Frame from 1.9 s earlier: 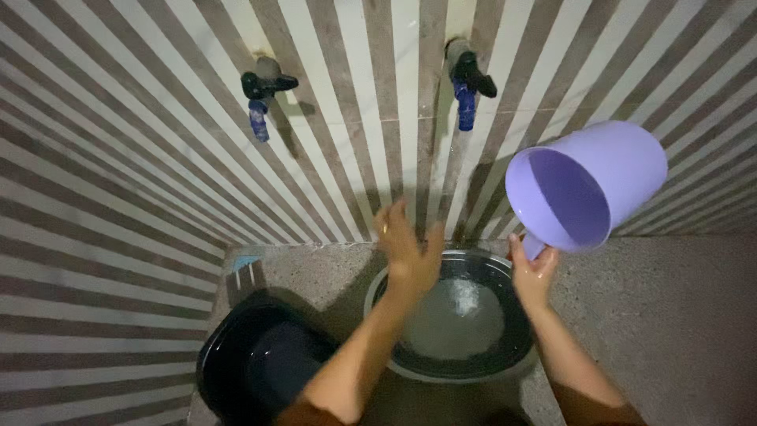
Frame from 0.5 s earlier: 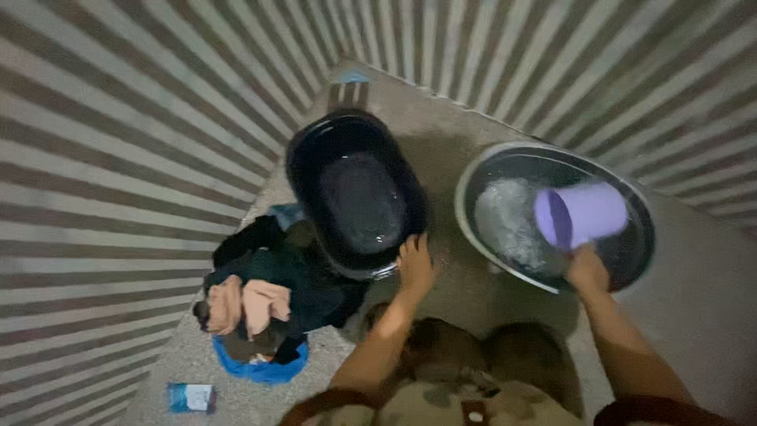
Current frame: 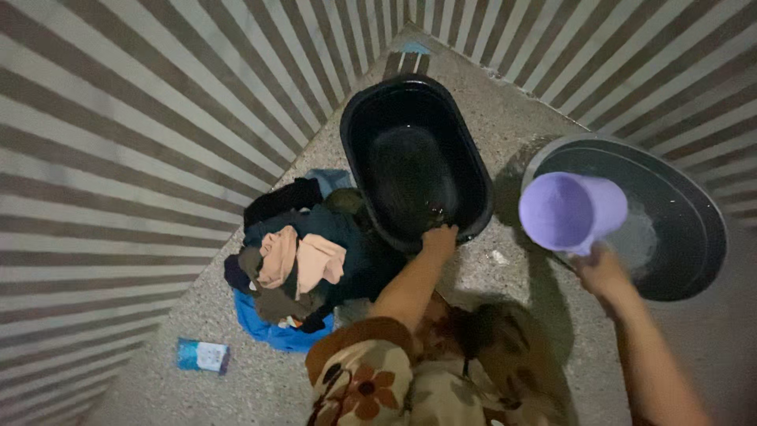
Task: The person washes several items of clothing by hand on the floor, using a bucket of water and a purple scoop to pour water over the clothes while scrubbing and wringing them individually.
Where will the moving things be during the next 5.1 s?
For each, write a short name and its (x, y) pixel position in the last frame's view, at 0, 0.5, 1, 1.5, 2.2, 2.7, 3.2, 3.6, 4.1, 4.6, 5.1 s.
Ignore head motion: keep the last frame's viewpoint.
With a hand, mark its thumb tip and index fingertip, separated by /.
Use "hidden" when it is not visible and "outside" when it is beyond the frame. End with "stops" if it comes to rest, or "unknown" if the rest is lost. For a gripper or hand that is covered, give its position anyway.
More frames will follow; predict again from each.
purple plastic scoop: (571, 213) (521, 178) (583, 221) (606, 211) (621, 224) (584, 200) (462, 180) (386, 197) (359, 222) (365, 241) (439, 219)
black plastic tub: (415, 163) (409, 133) (412, 108) (419, 108) (411, 134) stops
pink cloth: (299, 259) (299, 259) (299, 259) (299, 259) (299, 259) (286, 213) (353, 246) (398, 274) (387, 300) (392, 332) (440, 339)
dark teal garment: (343, 243) (343, 243) (343, 243) (343, 243) (343, 243) (343, 243) (305, 241) (347, 270) (354, 330) (369, 415) outside
left hand: (451, 239)/(452, 229) (435, 195)/(428, 182) (341, 130)/(339, 126) (432, 162)/(429, 145) (338, 183)/(287, 155) (298, 207)/(278, 191) (368, 236)/(350, 211) (401, 258)/(396, 247) (399, 280)/(390, 265) (392, 292)/(380, 290) (424, 293)/(411, 287)
right hand: (575, 256)/(581, 248) (523, 226)/(529, 220) (572, 259)/(574, 265) (590, 244)/(586, 254) (585, 254)/(595, 256) (568, 227)/(572, 236) (459, 223)/(462, 222) (401, 244)/(403, 230) (388, 266)/(391, 246) (395, 289)/(399, 265) (458, 275)/(465, 255)

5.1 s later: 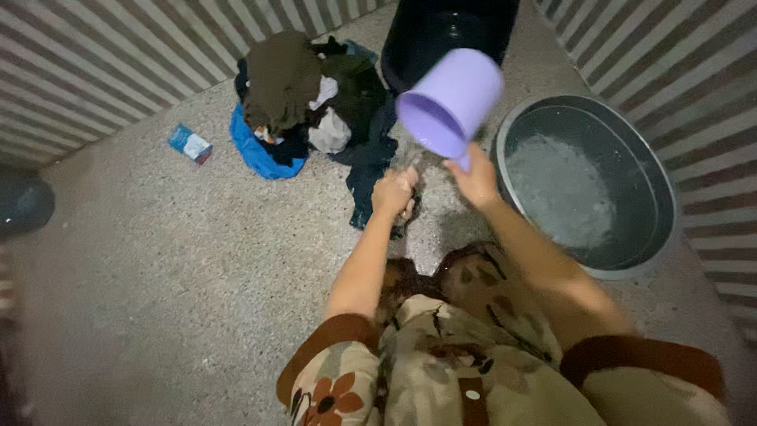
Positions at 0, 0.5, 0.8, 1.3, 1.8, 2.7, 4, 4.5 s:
purple plastic scoop: (450, 104) (543, 172) (541, 141) (448, 142) (545, 132) (561, 161) (561, 161) (600, 159)
pink cloth: (409, 189) (431, 192) (438, 186) (427, 188) (402, 179) (405, 190) (458, 65) (458, 65)
dark teal garment: (369, 183) (408, 211) (408, 211) (408, 211) (408, 211) (408, 211) (415, 193) (414, 199)
left hand: (409, 177)/(399, 172) (425, 190)/(419, 176) (438, 181)/(427, 172) (428, 186)/(409, 171) (405, 167)/(413, 154) (400, 145)/(407, 140) (429, 239)/(400, 205) (406, 236)/(392, 212)
right hand: (446, 160)/(460, 147) (538, 203)/(547, 202) (545, 185)/(548, 176) (466, 195)/(476, 172) (520, 164)/(535, 153) (398, 186)/(401, 164) (494, 149)/(513, 135) (553, 187)/(566, 191)

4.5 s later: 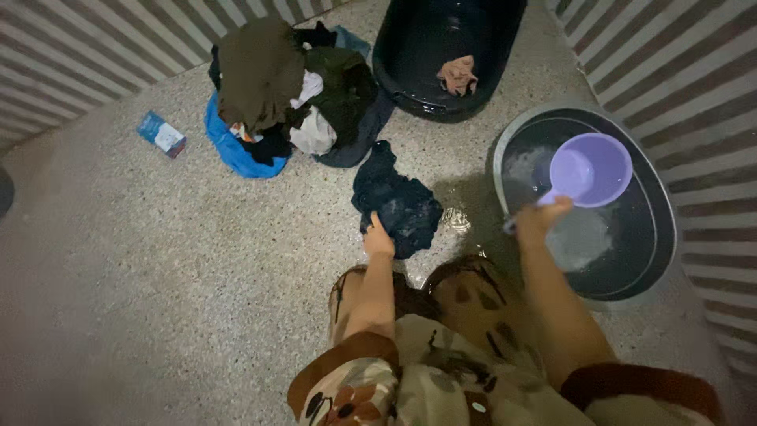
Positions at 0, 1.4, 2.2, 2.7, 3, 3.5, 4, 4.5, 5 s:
purple plastic scoop: (589, 170) (447, 153) (549, 124) (529, 131) (458, 113) (369, 110) (543, 145) (553, 147) (553, 147)
dark teal garment: (396, 204) (389, 217) (390, 197) (402, 187) (406, 188) (387, 203) (395, 183) (379, 161) (354, 160)
left hand: (389, 235)/(374, 209) (390, 170)/(386, 170) (381, 175)/(376, 162) (393, 168)/(394, 151) (395, 166)/(402, 159) (378, 168)/(363, 152) (388, 156)/(379, 142) (338, 165)/(328, 146) (348, 147)/(365, 132)
right hand: (538, 187)/(551, 191) (461, 182)/(479, 159) (520, 165)/(535, 164) (525, 159)/(520, 177) (444, 156)/(445, 158) (394, 159)/(400, 139) (495, 181)/(527, 162) (406, 143)/(406, 128) (365, 176)/(373, 122)

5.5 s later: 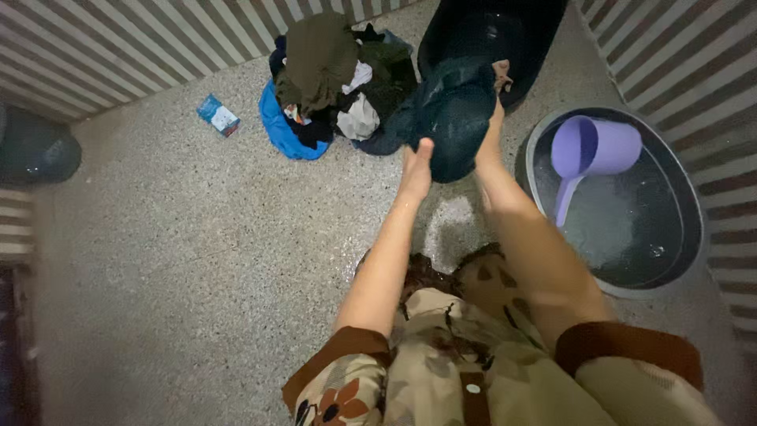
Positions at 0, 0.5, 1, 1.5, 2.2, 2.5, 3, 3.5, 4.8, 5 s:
purple plastic scoop: (594, 148) (594, 148) (594, 148) (594, 148) (594, 148) (615, 155) (601, 188) (566, 196) (466, 140) (490, 138)
dark teal garment: (454, 116) (448, 125) (471, 136) (473, 142) (492, 78) stops
brown garment: (319, 62) (319, 62) (319, 62) (319, 62) (319, 62) (339, 39) (369, 122) (409, 203) (416, 199) (433, 202)
left hand: (434, 135)/(414, 128) (441, 143)/(431, 120) (483, 155)/(457, 134) (478, 142)/(454, 127) (404, 167)/(390, 157) (344, 94)/(296, 57) (391, 179)/(373, 157) (416, 195)/(403, 174) (429, 204)/(425, 189) (438, 207)/(433, 186)
right hand: (470, 101)/(469, 87) (487, 137)/(460, 130) (471, 142)/(451, 127) (490, 144)/(466, 130) (574, 170)/(622, 170) (568, 212)/(579, 225) (579, 245)/(582, 250) (570, 255)/(576, 270) (483, 226)/(492, 208) (493, 218)/(509, 200)

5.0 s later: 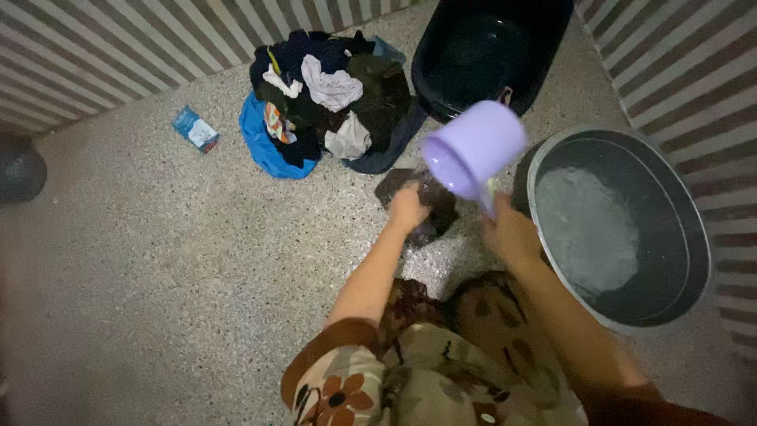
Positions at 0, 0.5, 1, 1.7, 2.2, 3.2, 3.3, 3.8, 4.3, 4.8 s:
purple plastic scoop: (474, 149) (587, 190) (610, 180) (610, 180) (610, 180) (620, 176) (627, 175) (607, 195) (585, 172) (437, 138)
brown garment: (421, 204) (459, 187) (460, 205) (483, 201) (487, 137) (464, 65) stops
light grey cloth: (347, 137) (347, 137) (347, 137) (347, 137) (347, 137) (348, 145) (348, 146) (365, 190) (379, 181) (379, 181)
white and navy clothes bundle: (324, 77) (324, 77) (324, 77) (324, 77) (324, 77) (324, 77) (324, 77) (324, 77) (320, 70) (322, 107)
left hand: (427, 205)/(420, 182) (435, 193)/(430, 164) (448, 215)/(440, 184) (474, 209)/(462, 180) (470, 124)/(435, 123) (360, 153)/(351, 146) (361, 155)/(354, 153) (377, 209)/(368, 194) (361, 96)/(320, 44) (362, 144)/(358, 125)
right hand: (486, 216)/(502, 195) (531, 196)/(551, 181) (458, 182)/(455, 164) (500, 186)/(469, 178) (547, 110)/(488, 97) (557, 204)/(580, 211) (565, 209)/(587, 215) (589, 225)/(592, 229) (582, 237)/(592, 252) (465, 192)/(469, 192)

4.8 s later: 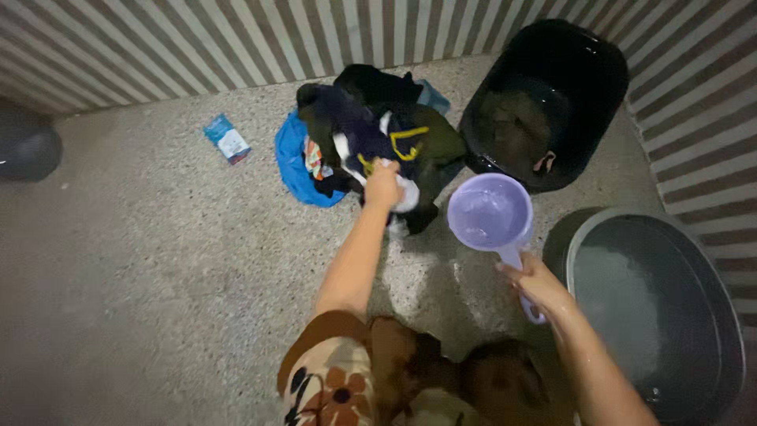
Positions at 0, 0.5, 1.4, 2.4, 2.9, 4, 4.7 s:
purple plastic scoop: (490, 214) (452, 224) (528, 291) (605, 307) (633, 293) (685, 369) (685, 369)
white and navy clothes bundle: (376, 160) (385, 237) (462, 318) (500, 301) (516, 323) (538, 293) (541, 286)
left hand: (397, 193)/(396, 173) (409, 235)/(407, 209) (467, 276)/(454, 256) (496, 267)/(492, 244) (495, 274)/(497, 254) (525, 256)/(491, 233) (546, 284)/(519, 261)
right hand: (498, 264)/(501, 264) (470, 265)/(482, 240) (522, 327)/(543, 308) (593, 348)/(595, 323) (586, 308)/(608, 298) (589, 230)/(526, 204) (545, 249)/(505, 228)

